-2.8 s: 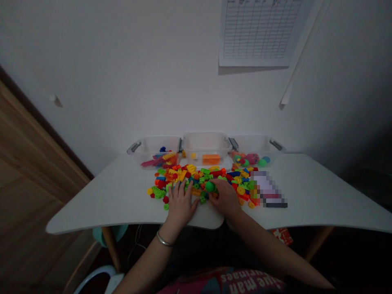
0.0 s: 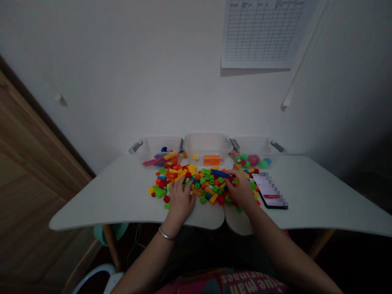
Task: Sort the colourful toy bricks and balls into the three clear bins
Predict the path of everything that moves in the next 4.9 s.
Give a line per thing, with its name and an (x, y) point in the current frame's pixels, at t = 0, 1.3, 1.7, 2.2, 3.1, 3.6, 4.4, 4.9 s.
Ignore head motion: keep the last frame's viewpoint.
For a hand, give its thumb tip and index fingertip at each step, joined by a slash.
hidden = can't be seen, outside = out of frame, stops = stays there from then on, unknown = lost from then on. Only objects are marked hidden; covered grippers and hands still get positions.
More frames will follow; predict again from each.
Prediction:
long dark blue brick: (219, 174) (170, 149) (165, 147) stops
left hand: (192, 193)/(191, 181) (165, 152)/(162, 153) (163, 153)/(162, 149) (153, 152)/(161, 147) (196, 188)/(197, 178) (193, 185)/(194, 180) (189, 179)/(190, 179) (190, 176)/(190, 178)
right hand: (226, 179)/(225, 174) (214, 198)/(210, 197) stops

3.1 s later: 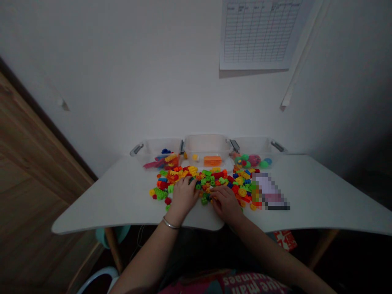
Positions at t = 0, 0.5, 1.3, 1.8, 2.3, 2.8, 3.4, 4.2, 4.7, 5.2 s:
small blue brick: hidden hidden hidden hidden hidden hidden hidden (213, 193) (214, 192) (228, 147)
long teal brick: hidden hidden hidden hidden hidden hidden (203, 185) (207, 190) (194, 187) (195, 188)
left hand: (197, 189)/(198, 179) (194, 186)/(195, 182) (190, 181)/(191, 180) (191, 178)/(191, 179) (187, 178)/(186, 179) (190, 184)/(193, 181) (195, 190)/(201, 187) (204, 193)/(207, 193) (191, 193)/(192, 182) (190, 193)/(191, 188)
right hand: (215, 198)/(210, 198) (215, 199)/(210, 199) (215, 199)/(210, 199) (216, 199)/(210, 198) (215, 199)/(210, 198) (215, 199)/(210, 198) (216, 197)/(212, 184) (215, 196)/(212, 189) (215, 195)/(213, 190) (227, 150)/(230, 143)

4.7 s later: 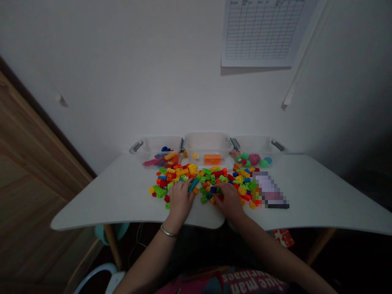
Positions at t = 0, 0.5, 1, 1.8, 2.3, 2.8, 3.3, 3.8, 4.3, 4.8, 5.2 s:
small blue brick: (214, 190) (228, 146) (218, 158) stops
long teal brick: (194, 185) (194, 186) (196, 187) (195, 187) (195, 186) (223, 147) (217, 153) (213, 157) stops
long lime green brick: hidden hidden hidden hidden hidden (206, 172) (206, 172) (206, 172) (206, 172) (206, 172) (210, 162)
left hand: (191, 191)/(192, 180) (190, 191)/(191, 186) (190, 191)/(192, 186) (191, 191)/(193, 186) stops
right hand: (215, 193)/(213, 188) (228, 148)/(231, 141) (220, 149)/(218, 152) (201, 177)/(197, 172) (201, 185)/(198, 184) (227, 149)/(227, 147) (219, 149)/(219, 143) (219, 151)/(216, 147) (209, 175)/(209, 171) (213, 172)/(210, 169) (217, 160)/(216, 158)

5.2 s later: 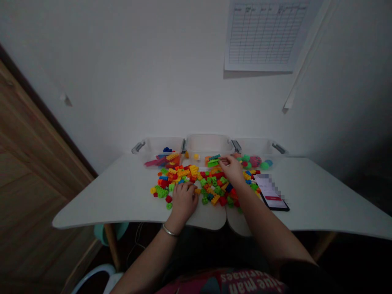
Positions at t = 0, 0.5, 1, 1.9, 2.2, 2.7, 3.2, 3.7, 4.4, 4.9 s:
long lime green brick: (213, 163) (217, 149) (207, 158) (198, 160) stops
long red brick: (219, 175) (219, 175) (219, 175) (219, 175) (219, 175) (217, 175) (205, 179) (201, 186) (206, 179) (226, 147)
left hand: (195, 193)/(197, 188) (195, 192)/(197, 188) (195, 193)/(196, 189) (195, 193)/(197, 189) (196, 193)/(197, 189) (195, 193)/(197, 188) (196, 190)/(192, 178) (197, 191)/(197, 184) (195, 190)/(194, 184) (197, 192)/(197, 188)
right hand: (219, 161)/(218, 159) (225, 149)/(222, 146) (213, 150)/(216, 154) (224, 173)/(223, 172) (225, 173)/(222, 172) (224, 175)/(223, 175) (212, 181)/(210, 180) (205, 186)/(204, 182) (208, 181)/(209, 176) (231, 148)/(224, 143)

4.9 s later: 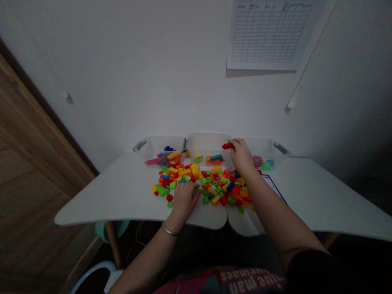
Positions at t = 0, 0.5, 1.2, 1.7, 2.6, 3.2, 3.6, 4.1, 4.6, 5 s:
long red brick: (228, 146) (221, 154) stops
small orange brick: (227, 173) (227, 173) (227, 173) (227, 172) (229, 153) (224, 153) (225, 156) (226, 160) stops
right hand: (233, 148)/(227, 142) (221, 156)/(221, 152) (227, 163)/(225, 161) (227, 173)/(224, 169) (231, 150)/(231, 151) (227, 149)/(225, 151) (224, 151)/(223, 153) (224, 167)/(221, 167) (217, 183)/(215, 180) (216, 180)/(215, 179)

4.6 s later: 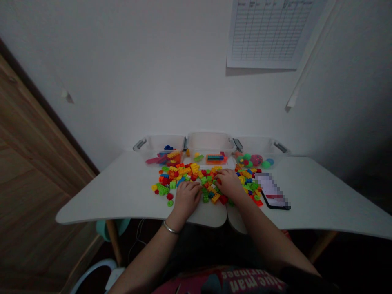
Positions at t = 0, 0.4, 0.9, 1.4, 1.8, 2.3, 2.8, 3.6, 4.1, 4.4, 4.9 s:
small green toy piece: (209, 178) (212, 178) (203, 190) (197, 187) (192, 182) hidden hidden hidden hidden hidden hidden
left hand: (201, 191)/(203, 188) (201, 191)/(202, 187) (204, 195)/(203, 191) (196, 189)/(198, 185) (194, 183)/(195, 180) (170, 147)/(172, 145) (169, 153)/(172, 151) (161, 165)/(164, 164) (160, 174)/(162, 173) (160, 171)/(162, 170) (160, 171)/(160, 169)
right hand: (216, 182)/(215, 179) (215, 179)/(214, 178) (207, 194)/(204, 193) (205, 200)/(202, 195) (206, 199)/(203, 195) stops

